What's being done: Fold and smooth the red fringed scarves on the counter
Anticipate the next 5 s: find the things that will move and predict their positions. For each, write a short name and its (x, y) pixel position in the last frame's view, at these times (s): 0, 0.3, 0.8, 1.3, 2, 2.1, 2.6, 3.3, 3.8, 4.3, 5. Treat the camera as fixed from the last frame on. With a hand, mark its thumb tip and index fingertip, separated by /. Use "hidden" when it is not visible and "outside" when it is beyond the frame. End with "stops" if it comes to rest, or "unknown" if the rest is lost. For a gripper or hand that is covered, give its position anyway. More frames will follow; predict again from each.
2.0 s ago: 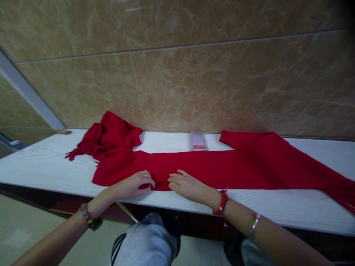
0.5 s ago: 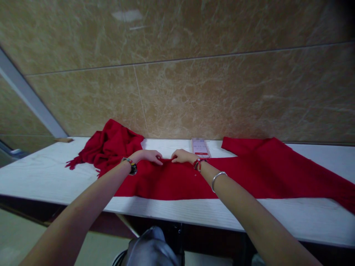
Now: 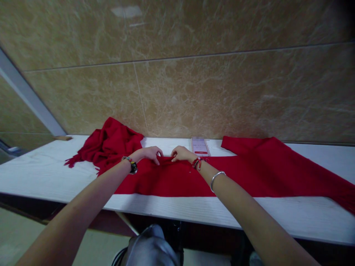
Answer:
long red fringed scarf: (226, 173) (226, 174) (225, 175) (225, 175) (225, 175) (226, 175) (226, 176) (227, 173) (229, 172) (236, 165) (221, 177)
left hand: (158, 165)/(162, 158) (161, 163)/(164, 155) (156, 178)/(163, 168) (155, 197)/(166, 178) (159, 194)/(163, 189) (160, 192)/(163, 188) (155, 197)/(159, 199) (169, 167)/(171, 158) (163, 178)/(170, 166) (175, 172)/(179, 164) (172, 143)/(181, 144)
right hand: (173, 161)/(172, 157) (170, 167)/(166, 161) (167, 189)/(167, 191) (173, 198)/(165, 191) (174, 191)/(172, 192) (174, 190)/(172, 191) (177, 198)/(172, 198) unknown

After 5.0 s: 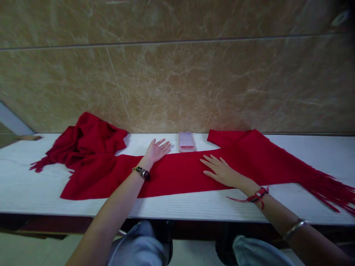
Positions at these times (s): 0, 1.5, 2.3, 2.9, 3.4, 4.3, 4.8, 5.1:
long red fringed scarf: (205, 171) (207, 170) (206, 172) (212, 167) (209, 165) (211, 163) (213, 164) (215, 164)
left hand: (157, 140)/(166, 140) (162, 164)/(166, 154) (166, 167)/(167, 156) (166, 167)/(168, 157) (173, 155)/(173, 154) (180, 152)/(180, 153) (185, 152)/(184, 152) (189, 152)/(188, 151)

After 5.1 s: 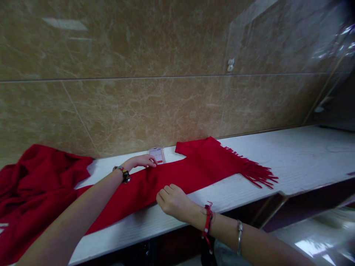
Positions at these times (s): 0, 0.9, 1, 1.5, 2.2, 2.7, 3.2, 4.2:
long red fringed scarf: (176, 174) (177, 165) (174, 160) (212, 154) (213, 161) (202, 157) (191, 167) (192, 164)
left hand: (156, 168)/(157, 167) (162, 154)/(163, 152) (169, 143)/(170, 141) (210, 132)/(211, 129) (217, 142)/(218, 140) (176, 166)/(178, 162) (148, 172)/(148, 176) (142, 170)/(142, 176)
right hand: (161, 199)/(161, 201) (173, 181)/(173, 184) (184, 166)/(184, 169) (242, 149)/(237, 148) (246, 163)/(239, 162) (199, 176)/(193, 173) (178, 194)/(172, 185) (169, 166)/(169, 168)

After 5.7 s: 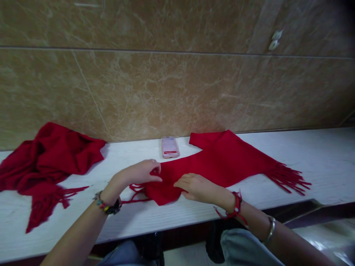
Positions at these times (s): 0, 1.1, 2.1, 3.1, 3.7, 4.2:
long red fringed scarf: (214, 167) (215, 164) (221, 161) (223, 158) (225, 157) (230, 149)
left hand: (160, 180)/(159, 176) (154, 182)/(165, 172) (162, 177)/(163, 165) (171, 189)/(172, 175) (156, 164)/(163, 153) (167, 147)/(174, 153)
right hand: (181, 193)/(174, 187) (191, 181)/(181, 176) (192, 176)/(184, 159) (192, 170)/(189, 170) (194, 163)/(191, 164) (200, 151)/(198, 153)

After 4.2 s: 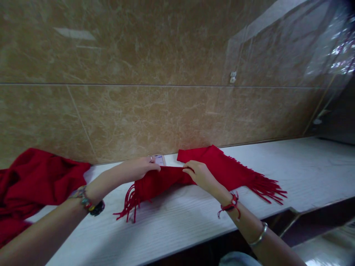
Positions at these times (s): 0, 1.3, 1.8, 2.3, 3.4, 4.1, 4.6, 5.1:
long red fringed scarf: (207, 166) (209, 167) (206, 170) (204, 177) stops
left hand: (151, 168)/(159, 173) (145, 176)/(149, 183) (139, 181)/(146, 184) (154, 189)/(158, 188) (139, 185)/(139, 183) (140, 193)/(145, 185) (131, 193)/(126, 192) (127, 204)/(133, 200)
right hand: (183, 168)/(182, 171) (183, 171)/(181, 172) (178, 186)/(176, 187) (175, 196)/(171, 182) (173, 201)/(170, 187) stops

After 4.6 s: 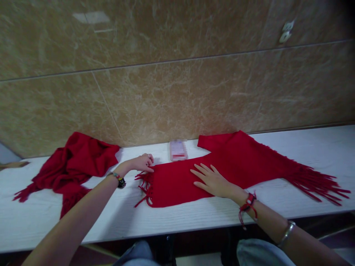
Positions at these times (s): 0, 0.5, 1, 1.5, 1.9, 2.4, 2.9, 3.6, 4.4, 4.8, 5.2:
long red fringed scarf: (227, 166) (228, 166) (227, 166) (218, 169) (218, 170) (223, 170) stops
left hand: (155, 172)/(150, 171) (152, 181)/(157, 179) (144, 179)/(150, 177) (150, 186)/(155, 176) (151, 177)/(155, 173) (157, 184)/(159, 181) (134, 165)/(136, 161) (132, 165)/(135, 158) (150, 178)/(155, 178) (141, 175)/(149, 177) (140, 176)/(147, 178)
right hand: (195, 183)/(191, 171) (196, 183)/(191, 171) (196, 183)/(191, 171) (165, 197)/(160, 182) (166, 195)/(157, 190) (166, 190)/(166, 183) (171, 186)/(166, 184) (170, 190)/(164, 190) (168, 199)/(161, 198) (162, 206)/(158, 193) (163, 206)/(158, 193)

